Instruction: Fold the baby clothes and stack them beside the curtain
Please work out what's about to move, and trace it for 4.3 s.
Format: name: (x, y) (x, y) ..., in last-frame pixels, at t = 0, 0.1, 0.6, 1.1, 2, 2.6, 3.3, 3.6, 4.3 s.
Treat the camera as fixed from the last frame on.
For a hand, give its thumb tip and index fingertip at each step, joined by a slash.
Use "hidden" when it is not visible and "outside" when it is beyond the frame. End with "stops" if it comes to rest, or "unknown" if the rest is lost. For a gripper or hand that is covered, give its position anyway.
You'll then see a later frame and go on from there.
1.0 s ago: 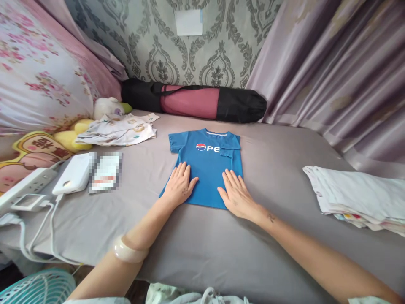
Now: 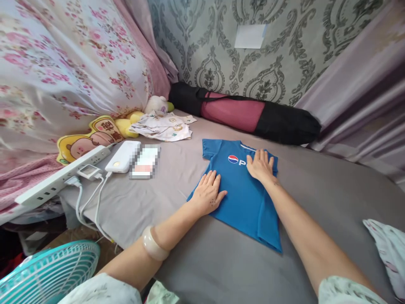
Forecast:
left hand: (226, 192)/(219, 176) (226, 191)/(219, 176) (203, 177)/(201, 175) (216, 185)/(216, 174) (222, 192)/(217, 175) (226, 196)/(221, 179) (206, 180)/(202, 179) (205, 180)/(201, 180) (216, 192)/(217, 191)
right hand: (249, 156)/(258, 152) (241, 157)/(250, 152) (215, 157)/(218, 150) (204, 156)/(205, 153) (218, 149)/(222, 144) (212, 146)/(217, 141) (198, 147)/(208, 142) (204, 148)/(205, 147) (240, 144)/(238, 144)

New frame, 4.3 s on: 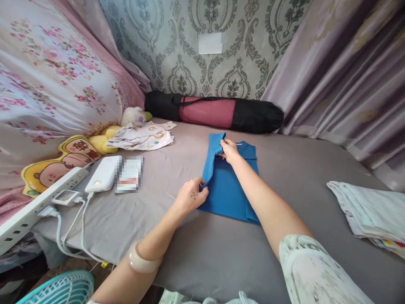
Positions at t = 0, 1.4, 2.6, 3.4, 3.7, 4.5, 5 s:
left hand: (205, 188)/(206, 186) (191, 190)/(194, 188) (224, 206)/(218, 185) (140, 181)/(132, 177) (142, 177)/(133, 174) (226, 190)/(224, 184) (225, 187)/(219, 173)
right hand: (221, 140)/(219, 140) (229, 153)/(224, 154) (212, 144)/(213, 140) (207, 148)/(210, 143) (207, 147)/(211, 143) stops

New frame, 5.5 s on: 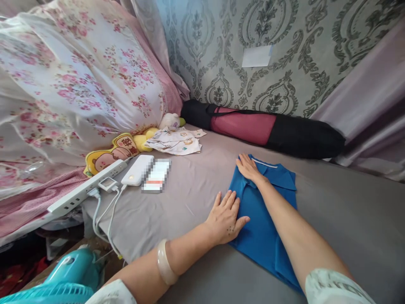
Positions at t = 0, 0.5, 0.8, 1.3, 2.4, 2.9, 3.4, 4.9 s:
left hand: (251, 220)/(241, 200) (252, 228)/(240, 202) (233, 203)/(234, 199) (232, 207)/(235, 196) (243, 220)/(240, 204) (244, 218)/(242, 203) (248, 228)/(244, 204) (258, 173)/(248, 162)
right hand: (238, 161)/(241, 156) (237, 170)/(240, 162) (232, 178)/(233, 168) (235, 179)/(231, 170) (251, 167)/(249, 163) (240, 163)/(238, 163) (233, 162)/(238, 157) (268, 174)/(277, 170)

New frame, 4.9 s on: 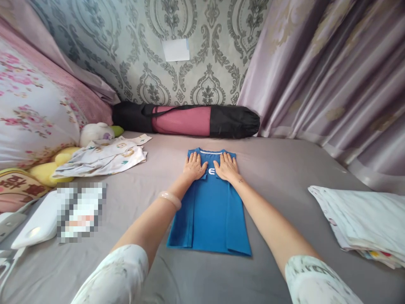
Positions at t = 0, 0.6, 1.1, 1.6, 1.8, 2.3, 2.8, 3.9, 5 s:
left hand: (207, 163)/(199, 155) (208, 158)/(200, 151) (208, 171)/(199, 161) (204, 199)/(196, 182) (204, 207)/(197, 188) (199, 223)/(198, 201) (195, 217)/(190, 197) (194, 252)/(193, 246) (178, 216)/(175, 217)
right hand: (215, 161)/(222, 155) (217, 157)/(222, 151) (216, 170)/(223, 161) (217, 196)/(223, 180) (216, 202)/(223, 185) (216, 222)/(221, 200) (223, 221)/(229, 200) (224, 258)/(222, 235) (244, 226)/(242, 231)

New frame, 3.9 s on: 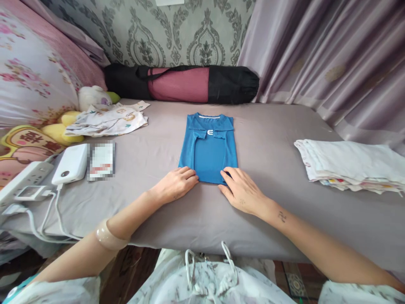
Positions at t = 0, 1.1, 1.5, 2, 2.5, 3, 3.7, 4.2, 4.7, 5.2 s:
blue Pepsi baby T-shirt: (209, 149) (210, 144) (209, 142) stops
left hand: (197, 182)/(197, 182) (183, 160)/(180, 163) (185, 155)/(181, 159) (192, 158)/(193, 150) (203, 173)/(207, 160) (199, 166)/(202, 154) (194, 163)/(194, 150) (199, 166)/(200, 161) (200, 157)/(199, 155) (181, 160)/(194, 154)
right hand: (220, 186)/(219, 174) (237, 168)/(236, 172) (236, 162)/(239, 170) (229, 161)/(226, 155) (215, 176)/(206, 164) (218, 170)/(210, 159) (225, 166)/(221, 153) (218, 169)/(213, 157) (230, 161)/(219, 154) (240, 162)/(223, 154)

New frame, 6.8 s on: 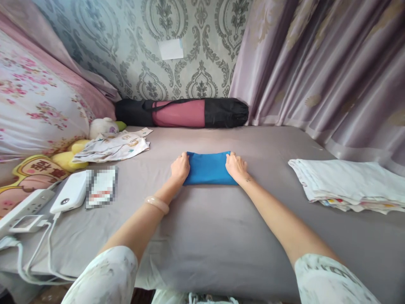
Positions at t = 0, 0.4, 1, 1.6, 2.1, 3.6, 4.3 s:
left hand: (188, 157)/(187, 158) (187, 156)/(186, 159) (186, 155)/(183, 158) (186, 177)/(182, 173) (192, 171)/(190, 164) (205, 165)/(203, 161) (202, 161)/(194, 154)
right hand: (229, 155)/(230, 157) (229, 155)/(231, 158) (230, 155)/(232, 159) (233, 175)/(234, 170) (221, 168)/(221, 161) (209, 168)/(206, 161) (212, 162)/(218, 154)

